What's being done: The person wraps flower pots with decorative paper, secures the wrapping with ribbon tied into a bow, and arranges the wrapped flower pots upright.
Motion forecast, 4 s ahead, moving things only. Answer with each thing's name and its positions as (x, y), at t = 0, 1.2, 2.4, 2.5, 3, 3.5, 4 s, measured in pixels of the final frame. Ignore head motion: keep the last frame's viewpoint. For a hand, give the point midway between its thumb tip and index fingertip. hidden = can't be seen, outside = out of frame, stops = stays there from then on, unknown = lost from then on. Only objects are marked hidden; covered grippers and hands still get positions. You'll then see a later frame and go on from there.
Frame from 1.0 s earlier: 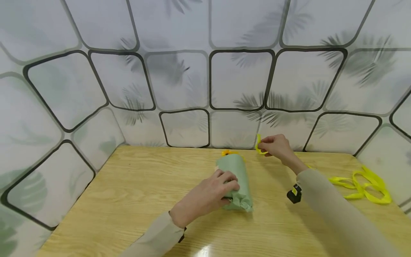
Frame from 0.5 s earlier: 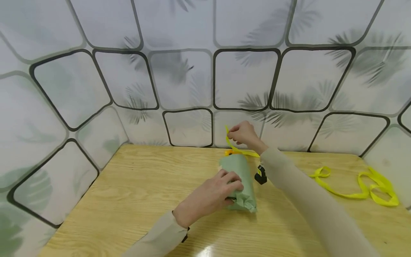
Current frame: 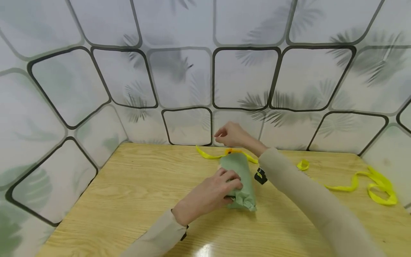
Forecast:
long yellow ribbon: (337, 188) (306, 175) (306, 175) (306, 175) (306, 175) (304, 173) (303, 172)
left hand: (236, 197) (231, 197) (226, 196) (226, 196) (226, 199) (212, 162) (212, 157)
right hand: (216, 139) (238, 198) (230, 192) (230, 192) (232, 195) stops

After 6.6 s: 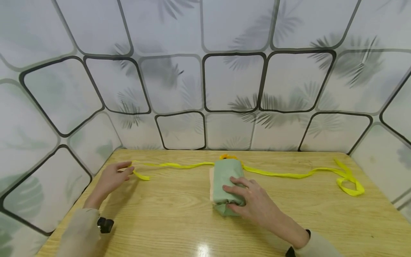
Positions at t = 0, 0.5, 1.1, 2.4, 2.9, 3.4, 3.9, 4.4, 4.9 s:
flower pot wrapped in green paper: (228, 182) (228, 182) (228, 181) (226, 183) (226, 183) (227, 182) (228, 183) (229, 183) (230, 172)
long yellow ribbon: (263, 173) (261, 170) (262, 171) (260, 169) (257, 167) (262, 167) stops
left hand: (134, 164) (128, 165) (135, 172) (176, 172) (168, 175) (209, 182) (221, 195) (223, 197) (224, 186)
right hand: (225, 196) (225, 196) (226, 196) (229, 192) (229, 192) (232, 195) (231, 194) (232, 194) (235, 183)

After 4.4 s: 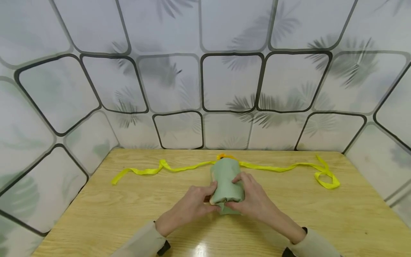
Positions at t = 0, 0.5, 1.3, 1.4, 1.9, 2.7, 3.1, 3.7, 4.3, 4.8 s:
flower pot wrapped in green paper: (227, 182) (228, 171) (224, 161) (224, 161) (224, 166) (224, 180) stops
long yellow ribbon: (256, 167) (256, 167) (256, 167) (256, 167) (256, 167) (256, 167) (256, 167) (273, 188) stops
left hand: (221, 196) (222, 186) (218, 169) (218, 168) (217, 176) (219, 194) (184, 175) (129, 173) (138, 171) (143, 167)
right hand: (229, 193) (233, 183) (227, 165) (227, 164) (227, 171) (224, 194) (223, 196) (220, 196) stops

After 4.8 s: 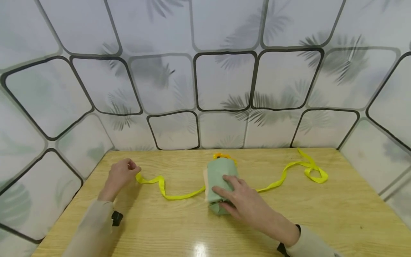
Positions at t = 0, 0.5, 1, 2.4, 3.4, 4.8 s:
long yellow ribbon: (266, 188) (267, 188) (267, 188) (268, 187) (268, 187) (280, 182)
left hand: (139, 169) (147, 180) (146, 177) (215, 153) (217, 201) (226, 199)
right hand: (216, 197) (216, 196) (215, 197) (220, 197) (221, 198) (235, 178)

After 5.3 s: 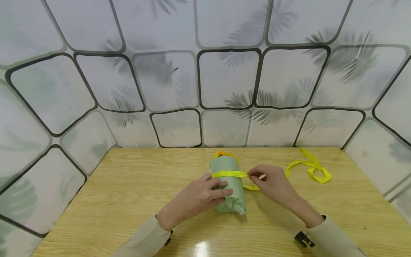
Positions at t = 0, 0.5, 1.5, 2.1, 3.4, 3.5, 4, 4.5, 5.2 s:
long yellow ribbon: (252, 188) (254, 188) (254, 188) (255, 189) (254, 189) (254, 189) (254, 188) (256, 188) (244, 188)
right hand: (248, 177) (259, 177) (276, 175) (286, 176) (305, 178) (307, 178) (315, 180) (290, 178) (233, 177)

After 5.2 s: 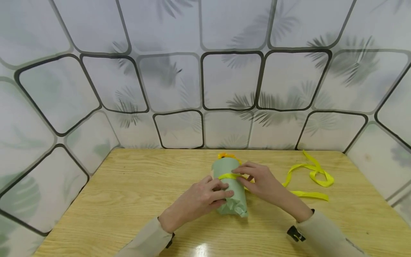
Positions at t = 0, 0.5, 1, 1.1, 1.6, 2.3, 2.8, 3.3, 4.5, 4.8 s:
long yellow ribbon: (247, 188) (229, 177) (232, 176) (233, 176) (249, 186) (252, 186) (252, 184) stops
right hand: (235, 177) (235, 179) (243, 178) (244, 178) (251, 179) (274, 188) (310, 195) (322, 186) (336, 198) (330, 181)

